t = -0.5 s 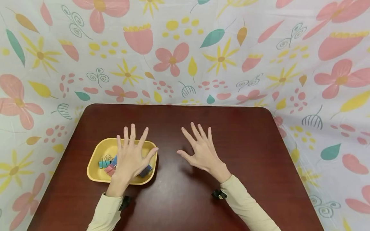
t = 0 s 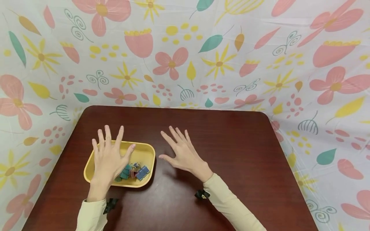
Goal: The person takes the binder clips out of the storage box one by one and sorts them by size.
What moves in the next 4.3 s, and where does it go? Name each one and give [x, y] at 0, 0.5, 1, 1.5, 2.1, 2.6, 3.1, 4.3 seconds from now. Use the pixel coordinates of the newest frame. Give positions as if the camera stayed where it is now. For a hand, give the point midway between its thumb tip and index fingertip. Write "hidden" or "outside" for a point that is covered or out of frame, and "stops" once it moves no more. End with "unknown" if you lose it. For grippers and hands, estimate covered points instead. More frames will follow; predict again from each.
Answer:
large blue binder clip: [142, 173] [142, 173] [142, 173] [142, 173] [141, 175] [137, 161] [154, 142] [168, 143]
left hand: [135, 136] [112, 141] [89, 150] [94, 153] [98, 155] stops
right hand: [166, 144] [148, 152] [139, 161] [139, 170] [141, 170] [141, 153] [161, 133] [175, 134]

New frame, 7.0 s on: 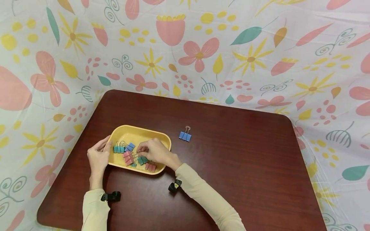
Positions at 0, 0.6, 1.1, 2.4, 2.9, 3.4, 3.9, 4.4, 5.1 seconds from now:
large teal binder clip: [143, 160] [149, 144] [163, 136] [202, 139] stops
right hand: [143, 154] [151, 136] [166, 127] [208, 129] [207, 130] [204, 122] [185, 118] [162, 127] [141, 148]

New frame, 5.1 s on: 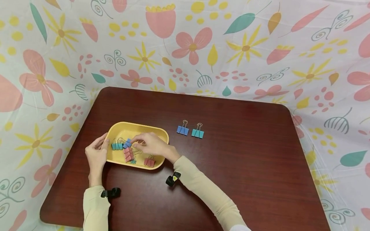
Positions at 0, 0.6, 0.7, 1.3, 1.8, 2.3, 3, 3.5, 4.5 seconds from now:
large pink binder clip: [129, 154] [129, 155] [130, 156] [135, 150] [155, 137] [171, 131] [206, 130] [214, 136] [214, 136]
right hand: [138, 144] [135, 152] [135, 153] [140, 142] [157, 127] [176, 118] [215, 116] [222, 123] [215, 110]

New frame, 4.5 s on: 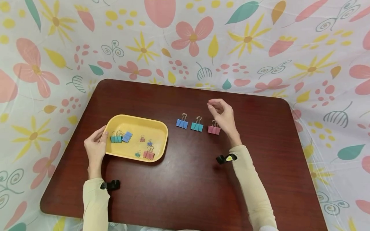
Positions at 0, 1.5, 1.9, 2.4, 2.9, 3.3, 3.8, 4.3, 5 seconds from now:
medium blue binder clip: [127, 137] [127, 137] [125, 137] [129, 141] [132, 137] [137, 131] [150, 127] [163, 128] [176, 136]
right hand: [215, 104] [127, 130] [126, 140] [133, 138] [134, 132] [139, 124] [152, 119] [166, 119] [181, 128]

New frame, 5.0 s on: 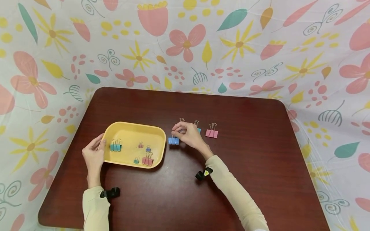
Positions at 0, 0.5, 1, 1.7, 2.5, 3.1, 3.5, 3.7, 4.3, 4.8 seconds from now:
medium teal binder clip: [116, 147] [116, 147] [116, 147] [116, 147] [116, 147] [116, 147] [113, 151] [113, 151] [122, 149] [132, 144]
right hand: [178, 132] [178, 136] [178, 129] [150, 123] [123, 139] [115, 150] [112, 148] [113, 147] [126, 145] [134, 137]

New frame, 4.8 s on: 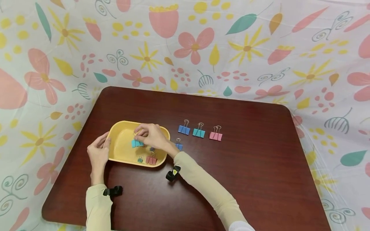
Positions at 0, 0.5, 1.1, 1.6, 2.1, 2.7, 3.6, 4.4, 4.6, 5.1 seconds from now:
medium teal binder clip: [138, 143] [152, 141] [175, 141] [194, 148] [195, 151] stops
medium pink binder clip: [151, 160] [151, 160] [151, 160] [151, 160] [151, 160] [151, 160] [151, 160] [151, 161] [151, 161] [153, 153]
right hand: [140, 136] [156, 133] [180, 133] [199, 141] [201, 145] [183, 134] [149, 151] [155, 160] [156, 159] [156, 149]

